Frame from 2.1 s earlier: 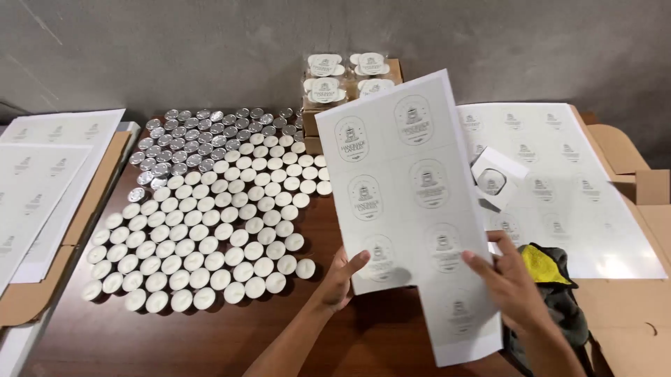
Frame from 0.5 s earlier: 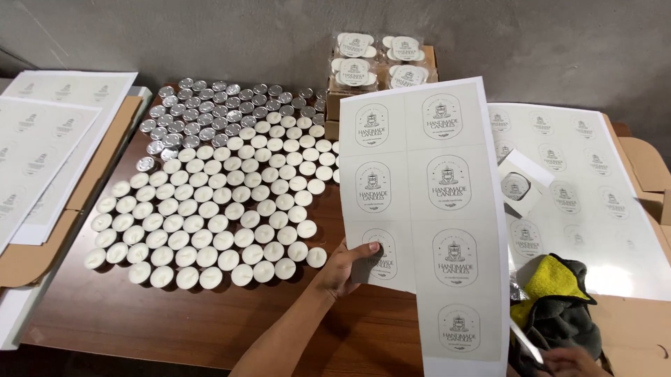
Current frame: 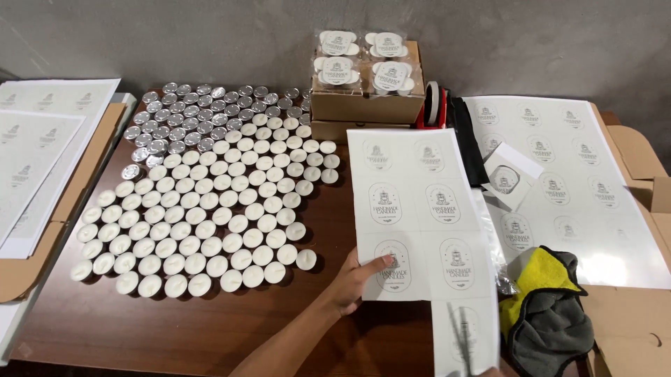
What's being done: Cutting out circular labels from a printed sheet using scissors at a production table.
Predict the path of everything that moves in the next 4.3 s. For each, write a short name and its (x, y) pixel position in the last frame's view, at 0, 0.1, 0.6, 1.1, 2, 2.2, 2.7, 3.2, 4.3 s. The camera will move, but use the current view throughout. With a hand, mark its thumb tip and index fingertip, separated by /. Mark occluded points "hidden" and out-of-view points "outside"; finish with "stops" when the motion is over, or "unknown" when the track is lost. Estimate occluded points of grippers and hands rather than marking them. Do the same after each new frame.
printed label sheet with a notched corner: (425, 230) (426, 234) (433, 240) (436, 248) (430, 246) (431, 248) (432, 248) (433, 249) (438, 257)
black-handled scissors: hidden hidden (445, 342) (442, 339) (436, 334) (438, 330) (437, 329) (439, 322) hidden
left hand: (392, 257)/(398, 241) (394, 258)/(399, 243) (403, 270)/(408, 256) (405, 277)/(409, 263) (402, 273)/(407, 257) (405, 277)/(412, 262) (404, 276)/(408, 261) (405, 278)/(409, 263) (404, 283)/(411, 269)

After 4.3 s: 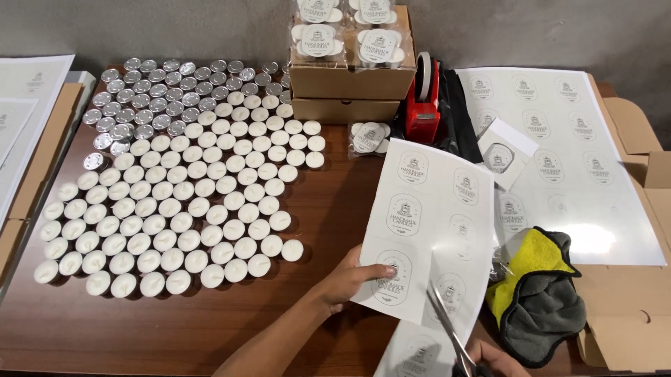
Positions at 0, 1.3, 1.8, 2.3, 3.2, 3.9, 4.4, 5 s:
black-handled scissors: hidden (473, 296) (469, 297) (469, 301) (468, 296) (458, 283) (447, 282) (438, 275)
left hand: (395, 272)/(402, 256) (384, 277)/(392, 261) (383, 278)/(391, 264) (383, 279)/(391, 264) (383, 277)/(392, 266) (378, 258)/(383, 243) (379, 266)/(386, 249) (379, 266)/(387, 253)

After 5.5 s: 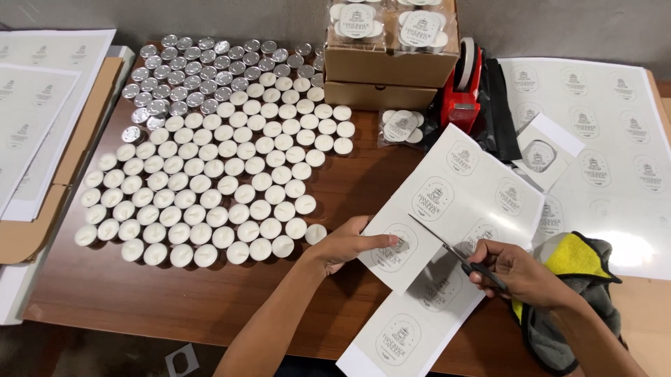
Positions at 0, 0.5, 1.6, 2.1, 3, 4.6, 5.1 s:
printed label sheet with a notched corner: (459, 236) (454, 237) (456, 232) (456, 232) (462, 245) (602, 207) (643, 226)
black-handled scissors: (459, 258) (452, 257) (442, 247) (438, 246) (462, 226) (433, 250) (433, 250)
small square piece with one label: hidden hidden hidden (393, 252) (389, 235) (379, 215) (376, 215)
left hand: (398, 241)/(397, 233) (392, 246)/(396, 240) (392, 248)/(396, 247) (394, 251)/(397, 251) (392, 231)/(397, 222) (380, 210)/(384, 200) (379, 209)/(380, 198)
right hand: (468, 277)/(475, 274) (463, 275)/(468, 272) (450, 265)/(453, 261) (445, 262)/(452, 257) (468, 249)/(466, 237) outside outside

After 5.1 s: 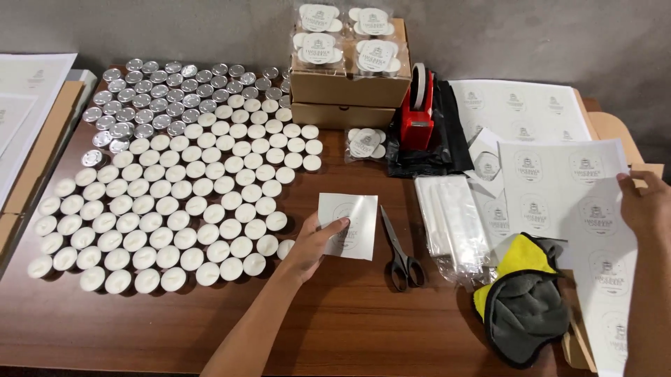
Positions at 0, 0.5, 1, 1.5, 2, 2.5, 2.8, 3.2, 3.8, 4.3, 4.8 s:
printed label sheet with a notched corner: (582, 225) (550, 210) stops
black-handled scissors: (399, 256) (399, 256) (409, 261) (419, 239) (377, 244) (375, 246) (376, 247) (378, 248) (382, 249) (380, 250) (377, 252)
small square piece with one label: (347, 226) (348, 222) (349, 217) (344, 203) (331, 205) (339, 208) (340, 208) (340, 208) (344, 211) (341, 212) (338, 214)
left hand: (348, 220)/(350, 210) (347, 218)/(346, 207) (338, 211)/(344, 204) (337, 211)/(320, 192) (330, 211)/(327, 198) (337, 218)/(323, 199) (339, 219)/(314, 198) (340, 219)/(305, 201) (343, 223)/(310, 200) (345, 220)/(340, 212) (354, 224)/(348, 209)
right hand: (622, 173)/(628, 177) (484, 232)/(483, 222) (410, 278)/(428, 271) (413, 259)/(412, 254) (378, 262)/(370, 270) (373, 267)/(370, 276) (373, 267)/(375, 275) (373, 269)/(380, 273) (376, 272)/(385, 278) (373, 274)/(385, 277) (371, 276)/(384, 280)

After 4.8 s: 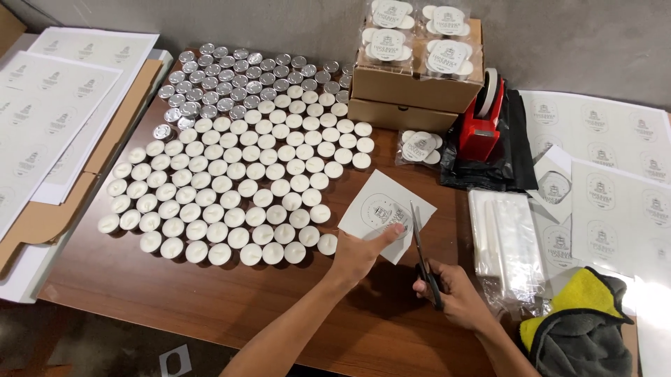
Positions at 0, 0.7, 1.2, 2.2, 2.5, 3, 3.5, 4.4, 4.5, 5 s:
small square piece with one label: (387, 215) (388, 217) (389, 219) (394, 209) (396, 216) (394, 225) (393, 226) (390, 233) stops
left hand: (403, 226)/(397, 210) (405, 232)/(400, 213) (403, 234)/(399, 212) (406, 217)/(395, 205) (408, 231)/(407, 214) (406, 243)/(403, 227) (404, 244)/(404, 225) (401, 251)/(401, 231) stops

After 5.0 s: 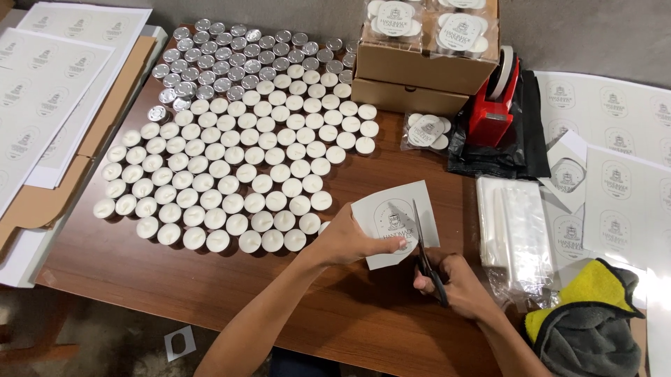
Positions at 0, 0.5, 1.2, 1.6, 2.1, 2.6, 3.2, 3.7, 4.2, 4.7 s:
black-handled scissors: (424, 253) (426, 252) (428, 252) (429, 252) (426, 250) (458, 253) (432, 261) (429, 257) (431, 262) (436, 266)
small square piece with one label: (395, 224) (400, 229) (402, 233) (403, 233) (401, 230) (377, 208) (399, 240) (395, 236) (392, 230) (379, 217)
left hand: (407, 245)/(405, 225) (411, 252)/(410, 231) (412, 256)/(410, 238) (413, 256)/(411, 240) (409, 223)/(411, 227) (385, 199)/(381, 202) (410, 229)/(403, 242) (405, 228)/(388, 241) (398, 223)/(389, 234) (388, 209)/(380, 221)
right hand: (411, 280)/(422, 286) (415, 279)/(420, 286) (415, 278)/(422, 287) (418, 277)/(425, 286) (414, 274)/(421, 281) (450, 280)/(459, 295) (423, 281)/(426, 292) (419, 280)/(446, 291) (427, 287)/(432, 302) (436, 293)/(444, 309)

